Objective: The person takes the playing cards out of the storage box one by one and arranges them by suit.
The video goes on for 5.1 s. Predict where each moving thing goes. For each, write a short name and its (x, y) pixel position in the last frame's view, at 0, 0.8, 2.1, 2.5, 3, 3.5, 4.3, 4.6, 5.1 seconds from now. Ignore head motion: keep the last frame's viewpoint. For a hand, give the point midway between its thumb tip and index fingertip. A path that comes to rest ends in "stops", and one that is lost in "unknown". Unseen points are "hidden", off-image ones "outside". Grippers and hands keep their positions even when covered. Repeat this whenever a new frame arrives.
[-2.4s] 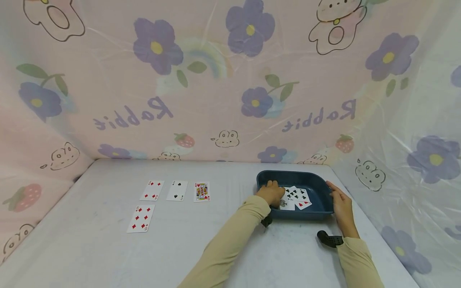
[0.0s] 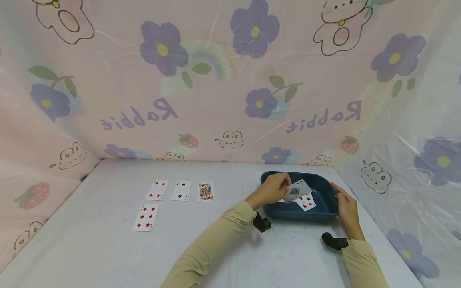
ace of spades card: (296, 190) (287, 178) (242, 176) (219, 178) (193, 182) (177, 193) (173, 211) stops
left hand: (291, 187) (282, 180) (239, 178) (217, 181) (189, 187) (171, 195) (168, 212) (166, 214) (166, 216)

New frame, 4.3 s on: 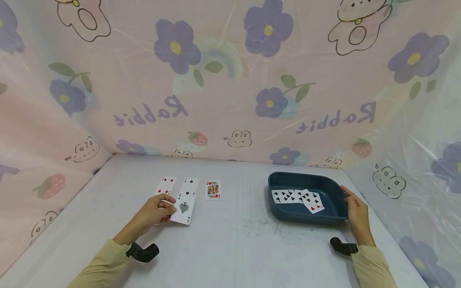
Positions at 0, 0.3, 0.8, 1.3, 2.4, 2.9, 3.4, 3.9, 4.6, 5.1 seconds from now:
left hand: (176, 208) (175, 210) (174, 213) (174, 214) (204, 199) (221, 192) (246, 184) (265, 185) (286, 187) (296, 187)

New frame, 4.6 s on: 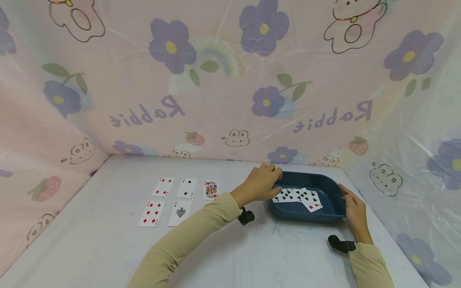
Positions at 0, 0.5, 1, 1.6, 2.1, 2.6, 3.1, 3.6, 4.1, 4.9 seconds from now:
eight of clubs card: (284, 195) (284, 195) (284, 195) (284, 195) (291, 194) (293, 195) (293, 197) (293, 198) (295, 198) (299, 195)
left hand: (283, 186) (293, 186) (297, 184) (294, 190) (292, 194) (291, 195) (292, 195) (291, 200) (293, 194) (300, 195)

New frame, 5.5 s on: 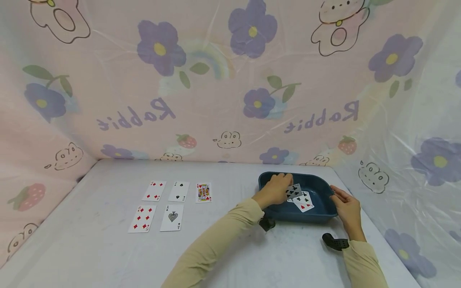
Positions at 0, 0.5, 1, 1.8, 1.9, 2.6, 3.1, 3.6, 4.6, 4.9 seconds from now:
eight of clubs card: (292, 191) (289, 188) (281, 182) (260, 172) (257, 171) (237, 173) (230, 179) (227, 187) (226, 192) (226, 193)
left hand: (292, 192) (285, 184) (279, 177) (257, 169) (254, 169) (234, 172) (227, 177) (224, 184) (222, 191) (222, 192)

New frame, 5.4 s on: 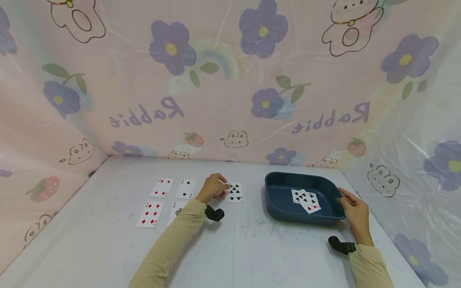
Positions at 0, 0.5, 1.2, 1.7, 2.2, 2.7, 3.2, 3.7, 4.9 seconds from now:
left hand: (230, 186) (241, 181) (266, 173) (285, 173) (300, 181) (306, 189) (307, 194) (309, 200) (303, 205)

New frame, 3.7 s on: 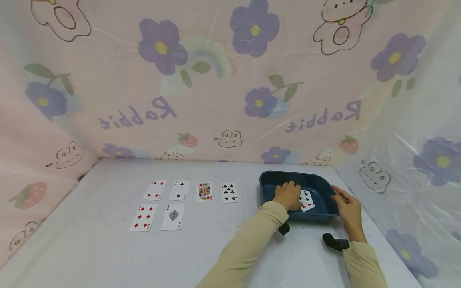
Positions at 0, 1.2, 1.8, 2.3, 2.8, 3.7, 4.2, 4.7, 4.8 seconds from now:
eight of clubs card: (304, 197) (300, 198) (298, 198) (297, 200) (298, 200) (298, 195) (300, 189) (301, 186) (300, 185)
left hand: (303, 198) (297, 203) (293, 201) (292, 202) (293, 198) (294, 194) (294, 189) (291, 185) (290, 185)

